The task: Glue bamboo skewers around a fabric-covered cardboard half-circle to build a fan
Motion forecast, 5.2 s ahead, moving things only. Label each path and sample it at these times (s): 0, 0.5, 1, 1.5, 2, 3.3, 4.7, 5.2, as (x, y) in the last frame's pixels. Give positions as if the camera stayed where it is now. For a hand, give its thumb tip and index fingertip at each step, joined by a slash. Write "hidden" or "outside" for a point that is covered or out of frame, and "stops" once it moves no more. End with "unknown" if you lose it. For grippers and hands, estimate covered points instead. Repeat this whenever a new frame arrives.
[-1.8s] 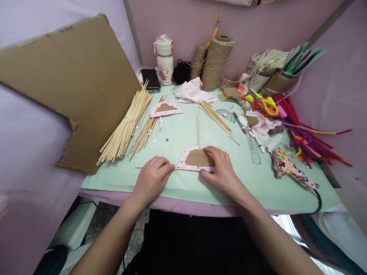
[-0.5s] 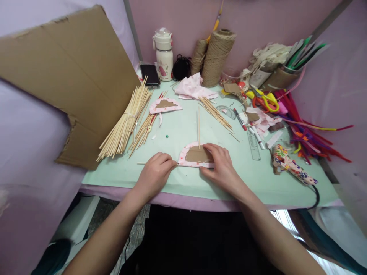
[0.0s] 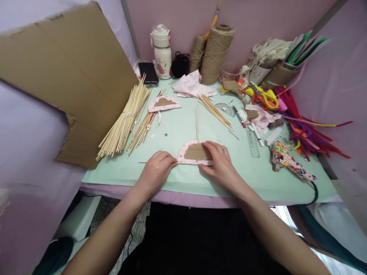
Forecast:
bamboo skewer: (170, 163) (169, 162) (150, 162) (150, 162) (150, 160) (153, 161) (156, 161) (156, 159)
left hand: (177, 161)/(177, 163) (174, 161)/(174, 164) (153, 160)/(155, 162) (153, 160)/(155, 162) (155, 159)/(156, 160) (154, 160)/(159, 161) (180, 154)/(181, 158) (182, 157)/(187, 152)
right hand: (203, 163)/(201, 144) (202, 163)/(201, 144) (202, 163)/(200, 144) (202, 163)/(201, 144) (202, 163)/(202, 144) (200, 163)/(202, 144) (189, 164)/(183, 161) (189, 166)/(182, 158)

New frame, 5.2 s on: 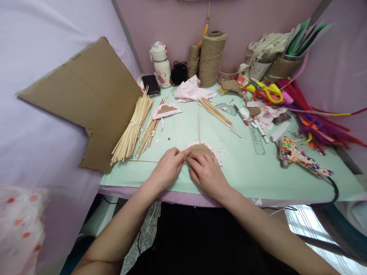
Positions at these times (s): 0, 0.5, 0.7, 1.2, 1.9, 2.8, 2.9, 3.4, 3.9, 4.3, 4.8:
pink fabric-covered cardboard half-circle: (201, 154) (202, 153) (202, 153) (199, 153) (199, 154) (204, 152) (205, 153) (206, 153) (205, 152) (208, 152) (209, 152)
left hand: (184, 158)/(190, 154) (186, 158)/(185, 159) (185, 158)/(185, 159) (174, 163)/(176, 159) (181, 165)/(179, 161) (181, 159)/(182, 160) (184, 160)/(184, 162) (184, 161)/(186, 162) (194, 156)/(188, 156) (189, 153)/(188, 157) (190, 153)/(188, 157)
right hand: (191, 167)/(185, 159) (192, 166)/(186, 160) (194, 165)/(188, 163) (195, 165)/(189, 164) (195, 166)/(191, 166) (204, 163)/(212, 143) (205, 163)/(211, 145) (196, 161)/(191, 162) (201, 158)/(194, 160) stops

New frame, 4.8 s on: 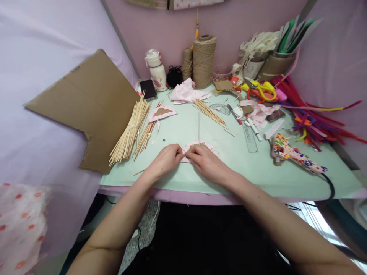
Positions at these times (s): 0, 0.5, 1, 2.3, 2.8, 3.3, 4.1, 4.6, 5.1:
bamboo skewer: (160, 163) (160, 161) (159, 161) (159, 163) (158, 164) (158, 164) (149, 166) (148, 162) (150, 161)
left hand: (183, 153)/(181, 157) (184, 150)/(181, 156) (183, 150)/(181, 155) (183, 151)/(182, 155) (183, 151)/(182, 155) (183, 151)/(182, 156) (171, 162)/(171, 166) (172, 160)/(173, 165) (172, 159)/(173, 164)
right hand: (192, 158)/(183, 159) (200, 154)/(189, 154) (199, 156)/(191, 157) (193, 162)/(187, 159) (195, 163)/(186, 160) (192, 164)/(186, 162) (193, 165)/(184, 162) (194, 163)/(184, 159) (194, 166)/(184, 163)

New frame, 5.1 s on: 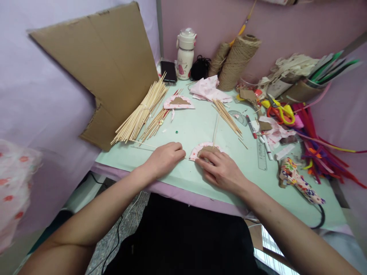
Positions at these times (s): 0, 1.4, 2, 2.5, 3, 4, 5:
bamboo skewer: (159, 150) (165, 152) (167, 153) (167, 152) (168, 152) (167, 156) (171, 155)

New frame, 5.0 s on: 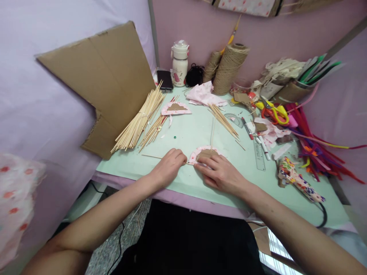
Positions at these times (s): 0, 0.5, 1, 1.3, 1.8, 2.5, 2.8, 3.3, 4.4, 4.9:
pink fabric-covered cardboard half-circle: (208, 158) (208, 159) (208, 159) (208, 158) (212, 158) (216, 157) stops
bamboo skewer: (170, 160) (167, 160) (168, 159) (169, 159) (172, 167) stops
left hand: (185, 161)/(185, 164) (180, 159)/(182, 164) (183, 160)/(183, 163) (183, 160)/(184, 164) (188, 165)/(188, 169) stops
right hand: (204, 172)/(195, 166) (204, 172)/(195, 166) (204, 172)/(195, 166) (204, 173)/(195, 166) (210, 172)/(201, 168) (207, 165)/(206, 168) stops

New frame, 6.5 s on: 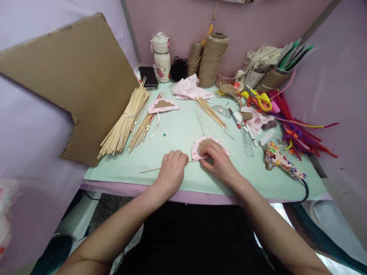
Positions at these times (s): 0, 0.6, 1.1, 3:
right hand: (203, 159)/(204, 159) (202, 159)/(204, 159) (202, 159)/(203, 159) (281, 161)/(282, 154)

